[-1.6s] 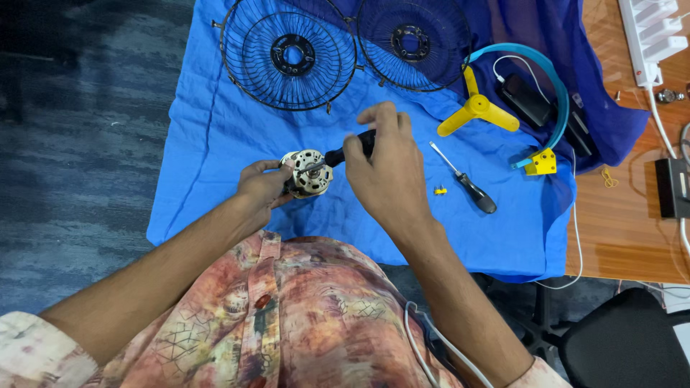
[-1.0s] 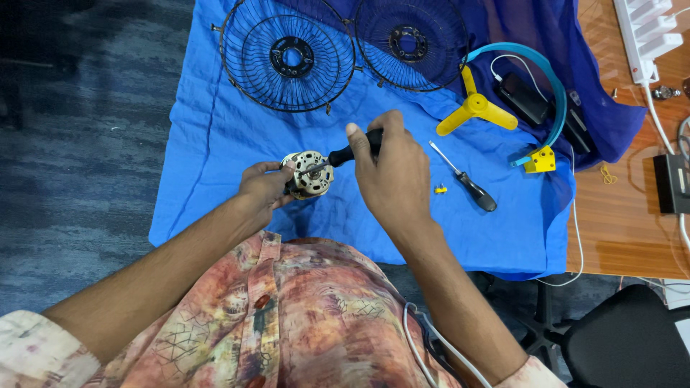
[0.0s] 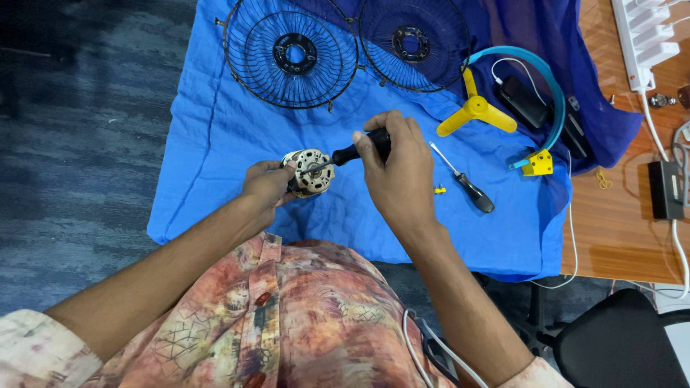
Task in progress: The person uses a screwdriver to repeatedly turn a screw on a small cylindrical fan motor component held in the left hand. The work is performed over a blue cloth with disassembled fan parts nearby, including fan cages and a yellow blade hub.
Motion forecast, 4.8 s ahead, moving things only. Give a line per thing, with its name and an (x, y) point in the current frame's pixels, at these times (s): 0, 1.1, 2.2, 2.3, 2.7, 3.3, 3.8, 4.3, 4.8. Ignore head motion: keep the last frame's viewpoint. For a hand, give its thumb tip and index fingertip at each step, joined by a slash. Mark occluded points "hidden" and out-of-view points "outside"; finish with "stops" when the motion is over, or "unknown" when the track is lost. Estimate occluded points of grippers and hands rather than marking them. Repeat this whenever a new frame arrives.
large black-handled screwdriver: (344, 155) (341, 158) (345, 157) (344, 154) (341, 149) (333, 145) (336, 143) (334, 140) (332, 146)
left hand: (293, 163)/(289, 167) (293, 162)/(291, 168) (293, 162)/(291, 163) (293, 160)/(292, 162) (306, 182)/(292, 144) (307, 177)/(306, 154) (303, 189)/(288, 139) (304, 191)/(293, 144) (293, 196)/(297, 150)
right hand: (358, 136)/(373, 128) (353, 141)/(373, 148) (364, 121)/(382, 120) (364, 130)/(378, 112) (358, 139)/(369, 115) (336, 136)/(356, 116) (350, 133)/(360, 100) (346, 114)/(359, 101) (344, 137)/(355, 120)

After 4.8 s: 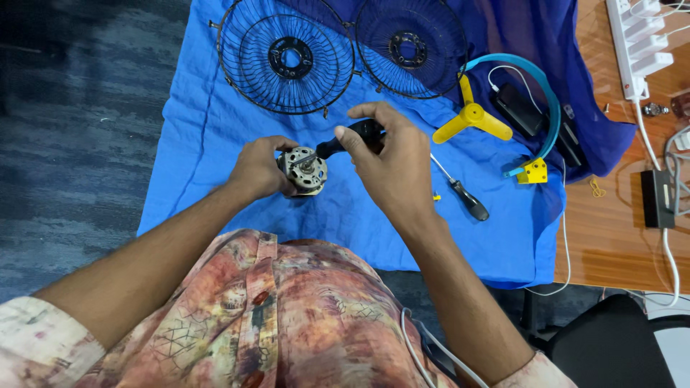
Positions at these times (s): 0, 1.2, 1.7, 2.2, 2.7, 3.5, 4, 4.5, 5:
left hand: (292, 197)/(297, 152) (306, 194)/(307, 148) (303, 192)/(304, 149) (306, 195)/(310, 157) (304, 197)/(306, 152) (302, 189)/(296, 139) (305, 189)/(304, 148) (306, 194)/(308, 147) (305, 196)/(303, 155)
right hand: (343, 138)/(354, 122) (337, 134)/(350, 117) (331, 132)/(346, 110) (341, 121)/(350, 103) (346, 101)/(354, 105) (331, 125)/(351, 118) (340, 123)/(355, 130) (338, 119)/(358, 126) (346, 105)/(360, 102)

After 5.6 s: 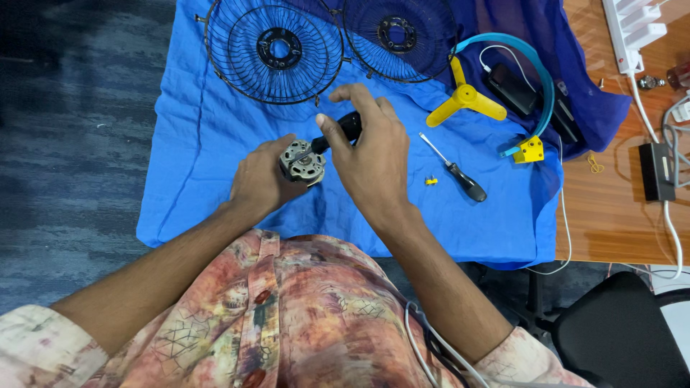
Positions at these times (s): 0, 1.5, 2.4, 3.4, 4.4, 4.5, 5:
cylindrical metal fan motor: (303, 163) (303, 168) (304, 169) (303, 169) (304, 173) (306, 177) (306, 179)
left hand: (310, 183)/(295, 134) (312, 196)/(293, 148) (311, 198)/(296, 145) (310, 198)/(294, 145) (304, 202)/(297, 150) (303, 205)/(303, 156) (303, 200)/(302, 156)
right hand: (324, 123)/(338, 106) (339, 117)/(359, 103) (335, 117)/(355, 104) (329, 121)/(345, 125) (341, 103)/(358, 89) (342, 112)/(368, 109) (348, 109)/(364, 118)

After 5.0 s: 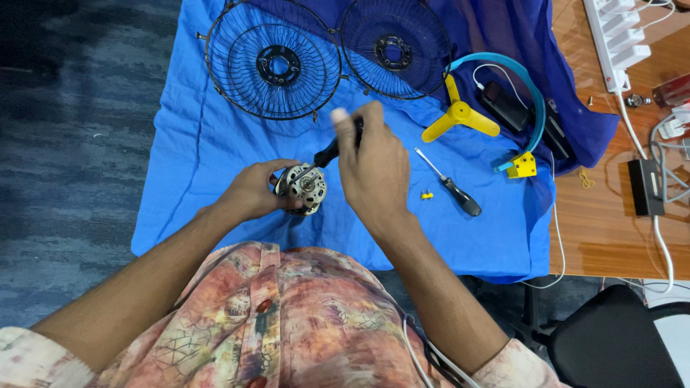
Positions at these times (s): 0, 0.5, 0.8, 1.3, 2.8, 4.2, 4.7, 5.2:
right hand: (342, 122)/(358, 130) (345, 99)/(356, 108) (335, 120)/(354, 130) (345, 127)/(352, 115) (324, 128)/(338, 109) (336, 135)/(346, 116) (351, 134)/(357, 121) (348, 134)/(359, 126)

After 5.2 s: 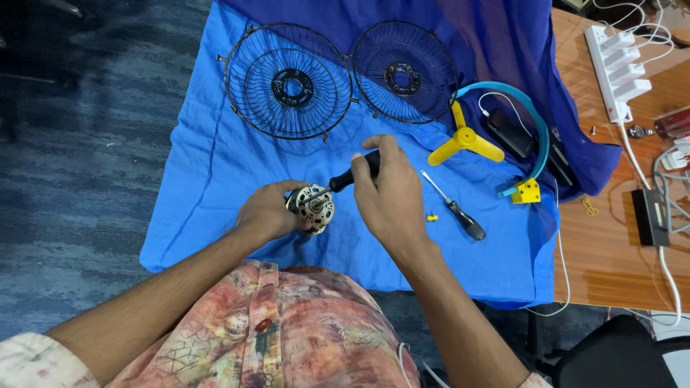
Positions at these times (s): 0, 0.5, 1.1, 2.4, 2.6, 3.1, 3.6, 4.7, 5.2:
right hand: (359, 160)/(370, 151) (349, 155)/(367, 153) (349, 150)/(384, 155) (352, 146)/(369, 144) (354, 151)/(363, 134) (352, 152)/(371, 153) (346, 140)/(364, 136) (344, 147)/(352, 135) (348, 152)/(363, 160)

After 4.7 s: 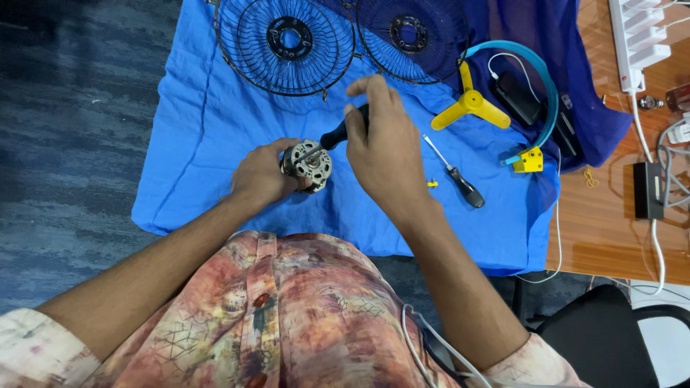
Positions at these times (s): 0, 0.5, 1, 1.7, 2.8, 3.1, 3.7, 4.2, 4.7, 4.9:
large black-handled screwdriver: (333, 137) (334, 142) (335, 135) (337, 143) (337, 143) (335, 146) (338, 150) (338, 143) stops
right hand: (347, 105)/(356, 92) (351, 112)/(366, 123) (355, 117)/(362, 91) (351, 100)/(369, 102) (349, 108)/(368, 96) (353, 118)/(368, 133) (351, 124)/(367, 130) (354, 104)/(371, 108) (340, 109)/(353, 104) (346, 103)/(367, 99)

